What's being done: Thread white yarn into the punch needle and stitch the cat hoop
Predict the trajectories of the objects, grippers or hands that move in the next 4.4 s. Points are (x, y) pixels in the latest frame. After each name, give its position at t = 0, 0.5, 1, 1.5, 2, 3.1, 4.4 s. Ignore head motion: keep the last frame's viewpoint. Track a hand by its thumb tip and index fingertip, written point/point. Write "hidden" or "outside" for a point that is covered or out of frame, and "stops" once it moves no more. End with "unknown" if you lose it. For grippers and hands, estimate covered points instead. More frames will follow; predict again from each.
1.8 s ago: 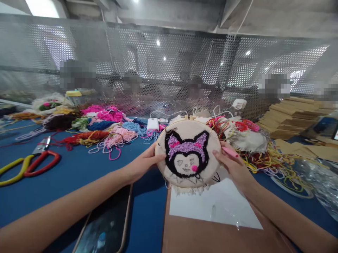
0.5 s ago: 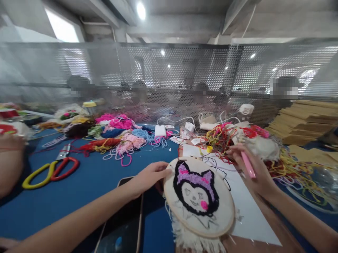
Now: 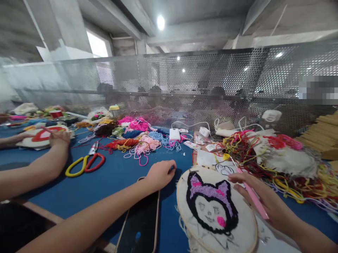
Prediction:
embroidery hoop with cat design: (215, 209) (208, 196) stops
pink punch needle: (254, 195) (275, 162) (297, 118) (320, 122) (287, 116) (203, 143) (232, 141)
tangled multicolored yarn pile with white cloth: (275, 162) (265, 150) (270, 148) (269, 153) (265, 152) (270, 161) (270, 161)
right hand: (237, 189)/(229, 180) (271, 165)/(267, 154) (286, 118)/(288, 113) (301, 130)/(294, 130) (272, 114)/(271, 113) (196, 143)/(196, 139) (230, 139)/(229, 135)

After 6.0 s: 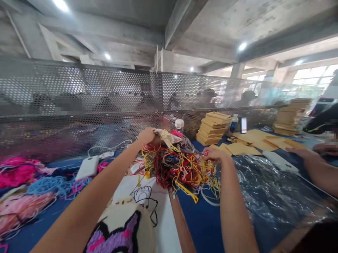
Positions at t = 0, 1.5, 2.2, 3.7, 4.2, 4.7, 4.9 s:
pink punch needle: hidden (242, 138) (221, 139) (271, 13) (295, 101) (197, 135) (163, 114)
tangled multicolored yarn pile with white cloth: (177, 163) (192, 163) (185, 165) (186, 168) stops
white yarn strand: hidden (208, 148) (188, 151) (192, 134) (163, 144) (102, 173) (33, 176)
left hand: (158, 136)/(156, 133) (187, 146)/(185, 149) (173, 134)/(174, 136) (259, 219)/(274, 204) (45, 192)/(56, 197) outside/(20, 158) outside/(35, 116)

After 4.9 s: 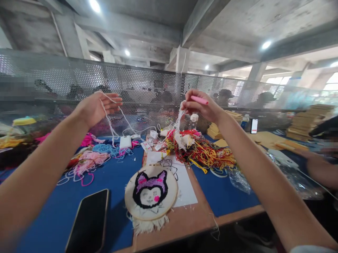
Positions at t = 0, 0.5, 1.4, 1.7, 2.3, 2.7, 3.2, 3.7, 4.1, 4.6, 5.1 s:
pink punch needle: (199, 100) (174, 127) (171, 155) (176, 156) (143, 153) (164, 142) (133, 165) (154, 147) (161, 143) (153, 154) (143, 169)
white yarn strand: (129, 126) (145, 139) (148, 153) (149, 165) (127, 161) (131, 160) (122, 166) (134, 157) (137, 156) (136, 169) (135, 175)
left hand: (107, 94)/(120, 98) (130, 147)/(128, 150) (130, 144)/(140, 149) (120, 157)/(129, 161) (106, 153)/(116, 154) (102, 157)/(111, 156) (115, 155)/(125, 158) (116, 161)/(124, 162) (116, 162)/(124, 163) (118, 159)/(122, 167) (135, 175)/(141, 167)
right hand: (182, 107)/(186, 105) (166, 126)/(166, 124) (157, 158)/(164, 158) (166, 156)/(171, 157) (133, 159)/(137, 157) (156, 146)/(160, 145) (121, 172)/(127, 167) (147, 153)/(151, 150) (155, 149)/(159, 147) unknown

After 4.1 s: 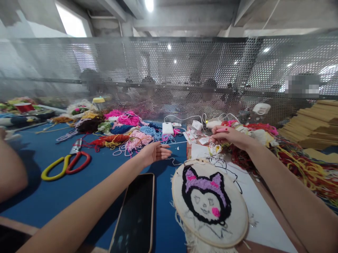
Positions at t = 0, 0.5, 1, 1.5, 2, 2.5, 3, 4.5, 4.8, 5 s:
pink punch needle: (222, 130) (212, 143) (199, 160) (205, 151) (200, 155) (198, 159) (220, 134) (180, 110) (190, 113) (201, 117)
white yarn strand: (185, 142) (182, 156) (189, 165) (191, 160) (188, 163) (188, 163) (195, 151) (175, 138) (183, 141) (185, 148)
left hand: (161, 143)/(169, 146) (163, 140)/(168, 151) (190, 164)/(195, 156) (189, 160)/(193, 167) (189, 159)/(193, 165) (191, 166)/(190, 169) (187, 158)/(185, 163) (181, 156)/(180, 160) (181, 156)/(181, 160) (182, 154)/(183, 156)

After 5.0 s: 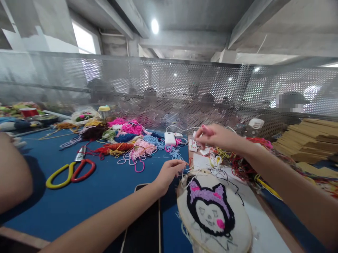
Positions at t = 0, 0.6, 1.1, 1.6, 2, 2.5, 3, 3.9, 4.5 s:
pink punch needle: (206, 131) (213, 178) (215, 175) (212, 172) (214, 179) (212, 188) (225, 179) (218, 185) (222, 185)
white yarn strand: (191, 159) (192, 173) (194, 171) (196, 171) (197, 170) (195, 171) (201, 171) (196, 176) (197, 180)
left hand: (188, 164)/(188, 166) (192, 160)/(194, 162) (192, 162)/(194, 161) (197, 167)/(198, 168) (197, 168)/(197, 171) (197, 167)/(197, 171) (198, 168)/(200, 174) (196, 172)/(192, 177) (194, 177)/(192, 181)
right hand: (196, 140)/(197, 144) (205, 179)/(203, 181) (207, 177)/(203, 177) (201, 174)/(200, 170) (203, 172)/(192, 165) (204, 175)/(193, 166) (207, 174)/(197, 171) (212, 184)/(200, 184) (210, 185)/(202, 186)

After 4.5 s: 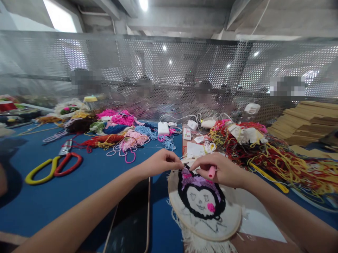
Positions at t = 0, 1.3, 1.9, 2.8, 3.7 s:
pink punch needle: (212, 171) (206, 163) (216, 157) (223, 151) (234, 138)
white yarn strand: (187, 167) (186, 162) (188, 154) (184, 156) (196, 152)
left hand: (184, 165)/(182, 169) (183, 167)/(180, 168) (186, 160)/(186, 161) (173, 150)/(174, 158) (186, 179)/(180, 190)
right hand: (200, 172)/(193, 173) (190, 169)/(184, 173) (197, 155)/(190, 154) (202, 159)/(195, 162) (213, 138)/(208, 138)

